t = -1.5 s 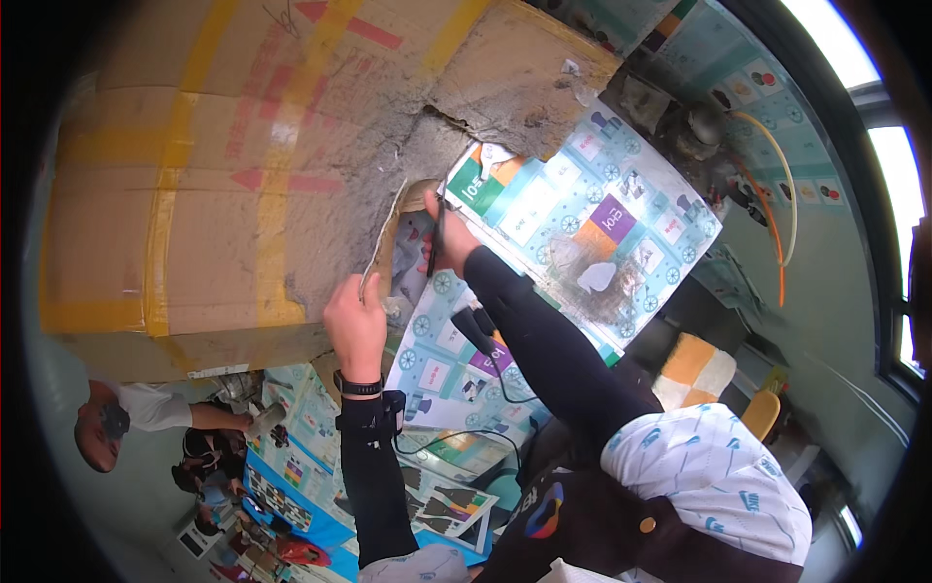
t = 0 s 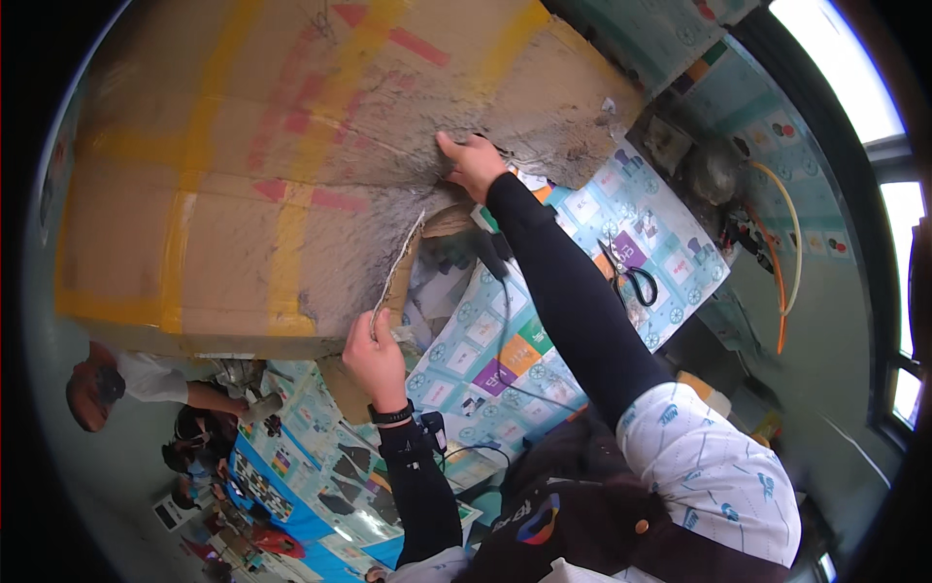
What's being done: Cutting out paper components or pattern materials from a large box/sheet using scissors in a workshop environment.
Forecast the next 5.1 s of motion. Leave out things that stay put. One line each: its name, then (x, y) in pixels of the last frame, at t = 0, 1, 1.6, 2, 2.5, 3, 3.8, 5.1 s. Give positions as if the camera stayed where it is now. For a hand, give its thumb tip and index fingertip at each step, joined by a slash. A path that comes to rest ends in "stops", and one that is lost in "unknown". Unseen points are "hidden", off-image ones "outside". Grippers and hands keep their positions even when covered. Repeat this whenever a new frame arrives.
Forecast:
large cardboard box with yellow tape: (299, 175) (347, 177) (316, 219) (332, 205) (357, 182) (372, 149) (399, 108) (357, 111)
black-handled scissors: (626, 273) (626, 273) (626, 273) (626, 273) (562, 303) (491, 253) (492, 269) (509, 312)
left hand: (383, 313)/(378, 319) (391, 350)/(388, 343) (372, 313)/(362, 314) (438, 281)/(423, 257) (406, 285)/(386, 281) (414, 295)/(395, 294) (377, 327)/(363, 314) (362, 360)/(353, 348)
right hand: (439, 133)/(443, 148) (544, 257)/(558, 240) (454, 199)/(456, 174) (571, 260)/(585, 235) (559, 318)/(554, 311) (470, 229)/(463, 277) (471, 258)/(459, 301) (492, 318)/(500, 352)

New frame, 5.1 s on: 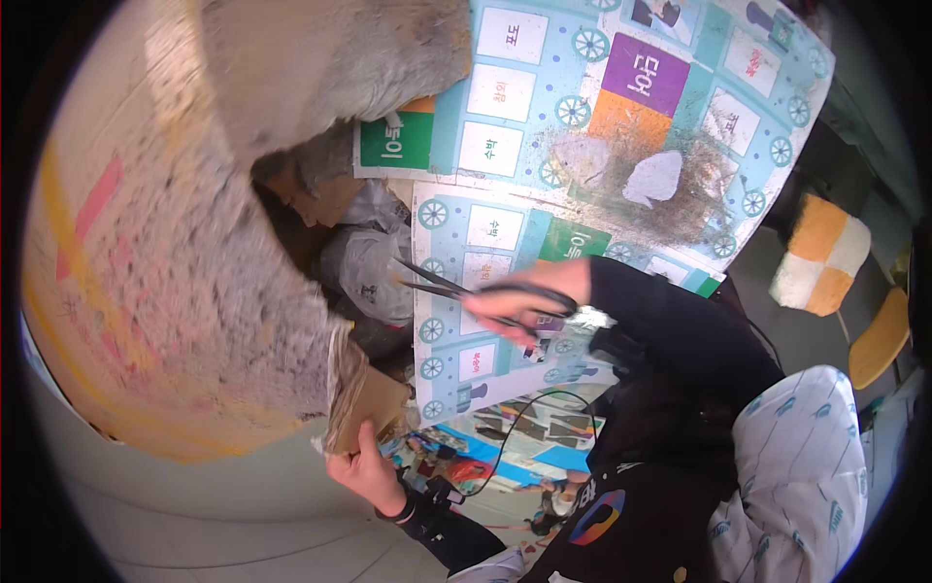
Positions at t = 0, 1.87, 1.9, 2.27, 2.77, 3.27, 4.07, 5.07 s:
large cardboard box with yellow tape: (182, 233) (373, 260) (369, 261) (363, 293) (346, 384) (304, 454) (287, 389) (254, 490)
black-handled scissors: (488, 296) (482, 329) (484, 323) (520, 304) (536, 334) (693, 171) (696, 183) (696, 183)
left hand: (367, 421)/(354, 413) (510, 343)/(512, 342) (506, 342)/(509, 340) (474, 363)/(483, 347) (400, 478)/(391, 470) (436, 532)/(427, 517) (443, 514)/(434, 502) outside
right hand: (474, 310)/(519, 329) (516, 307)/(477, 264) (521, 303)/(479, 259) (562, 303)/(517, 244) (537, 332)/(568, 307) (697, 169)/(721, 134) (301, 16)/outside (192, 103)/(199, 99)

